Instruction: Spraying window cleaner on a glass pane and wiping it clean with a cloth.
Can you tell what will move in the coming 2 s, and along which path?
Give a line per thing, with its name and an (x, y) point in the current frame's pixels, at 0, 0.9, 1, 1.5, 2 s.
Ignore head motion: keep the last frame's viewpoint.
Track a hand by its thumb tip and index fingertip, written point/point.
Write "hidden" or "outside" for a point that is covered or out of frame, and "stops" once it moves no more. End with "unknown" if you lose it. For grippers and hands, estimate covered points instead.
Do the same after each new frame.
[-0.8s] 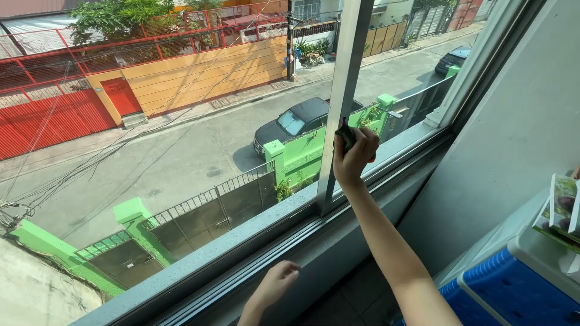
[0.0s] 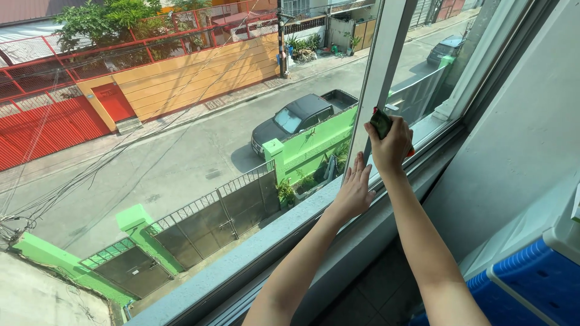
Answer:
dark green and red cloth: (385, 127) (317, 86) (316, 91) (307, 100) (193, 166)
aluminum-framed sliding glass pane: (426, 72) (188, 189) (191, 191) (176, 188) (180, 161)
left hand: (374, 195)/(371, 167) outside outside outside outside
right hand: (365, 125)/(385, 122) (313, 90)/(325, 64) (310, 93)/(324, 66) (301, 100)/(317, 72) (183, 191)/(166, 169)

